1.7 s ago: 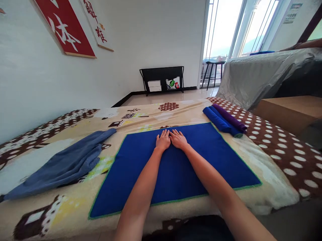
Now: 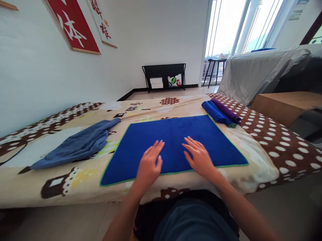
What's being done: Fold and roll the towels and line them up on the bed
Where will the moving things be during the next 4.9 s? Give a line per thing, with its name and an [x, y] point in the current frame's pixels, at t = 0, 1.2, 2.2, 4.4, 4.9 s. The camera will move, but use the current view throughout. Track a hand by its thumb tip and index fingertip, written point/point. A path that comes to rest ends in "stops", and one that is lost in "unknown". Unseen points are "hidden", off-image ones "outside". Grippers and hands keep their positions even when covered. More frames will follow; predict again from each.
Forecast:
left hand: [159, 157]/[164, 144] [116, 166]/[116, 156] [137, 138]/[135, 134] [169, 119]/[168, 119] [169, 118]/[169, 119]
right hand: [185, 153]/[180, 145] [235, 156]/[232, 146] [210, 132]/[209, 128] unknown

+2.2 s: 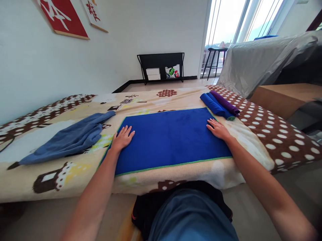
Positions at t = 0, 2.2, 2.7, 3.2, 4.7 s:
blue towel with green trim: [171, 137] [171, 137] [171, 138] [175, 116] [153, 66]
left hand: [133, 132]/[130, 127] [166, 112]/[165, 112] [167, 111]/[166, 112] [146, 86]/[143, 87] [91, 52]/[84, 49]

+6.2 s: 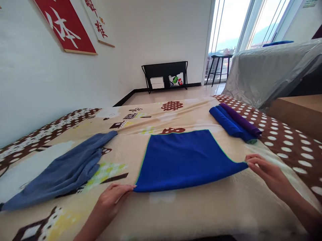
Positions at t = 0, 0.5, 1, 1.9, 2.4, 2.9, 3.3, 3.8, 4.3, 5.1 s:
blue towel with green trim: [184, 159] [188, 174] [189, 178] stops
left hand: [128, 190]/[134, 186] [119, 226]/[133, 215] [139, 214]/[144, 205] [159, 196]/[155, 179] [165, 170]/[167, 154] [162, 152]/[159, 144] [177, 148]/[176, 140] [157, 149]/[155, 143] [190, 177]/[192, 163] [138, 228]/[145, 212]
right hand: [249, 164]/[248, 167] [266, 198]/[260, 195] [260, 187]/[257, 187] [217, 183]/[218, 167] [194, 158]/[192, 146] [203, 147]/[204, 140] [182, 149]/[182, 141] [208, 143]/[209, 136] [193, 176]/[190, 163] [252, 211]/[238, 195]

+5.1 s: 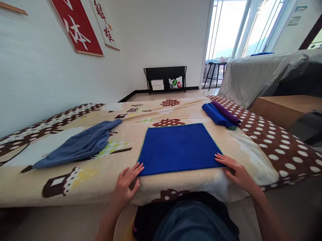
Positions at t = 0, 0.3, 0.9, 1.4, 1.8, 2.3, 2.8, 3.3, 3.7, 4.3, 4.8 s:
left hand: [139, 179]/[145, 168] [136, 178]/[142, 170] [132, 178]/[139, 173] [130, 181]/[135, 177] [133, 174]/[130, 172] [135, 168]/[135, 163] [136, 169]/[140, 169] [147, 168]/[144, 169] [163, 171]/[167, 167] [151, 180]/[158, 169] [137, 175]/[140, 170]
right hand: [223, 169]/[214, 159] [226, 165]/[219, 159] [228, 166]/[224, 162] [233, 171]/[228, 168] [231, 165]/[227, 163] [225, 158]/[225, 159] [226, 161]/[224, 159] [213, 160]/[220, 158] [200, 165]/[197, 164] [209, 173]/[201, 165] [226, 165]/[221, 159]

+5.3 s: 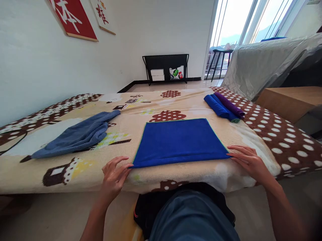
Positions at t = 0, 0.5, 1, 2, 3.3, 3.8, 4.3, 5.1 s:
left hand: [129, 168]/[133, 166] [157, 159]/[159, 152] [166, 162]/[170, 154] [160, 150]/[161, 143] [135, 162]/[139, 157] [131, 167]/[133, 163] [173, 158]/[179, 149] [153, 151]/[154, 145]
right hand: [233, 159]/[226, 155] [205, 153]/[202, 147] [197, 157]/[193, 151] [186, 149]/[184, 143] [223, 153]/[219, 149] [229, 158]/[225, 155] [185, 158]/[180, 150] [207, 143]/[206, 139]

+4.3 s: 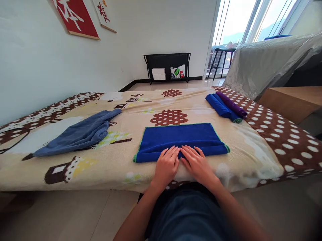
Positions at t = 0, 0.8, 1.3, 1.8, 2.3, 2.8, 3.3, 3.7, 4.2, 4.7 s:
left hand: [174, 157]/[180, 149] [154, 150]/[154, 144] [166, 146]/[165, 139] [170, 143]/[169, 135] [175, 138]/[175, 131] [175, 133]/[174, 125] [153, 133]/[151, 127] unknown
right hand: [186, 158]/[181, 149] [209, 143]/[207, 138] [200, 139]/[199, 134] [191, 138]/[191, 132] [183, 136]/[183, 129] [180, 134]/[180, 126] [201, 130]/[200, 122] unknown

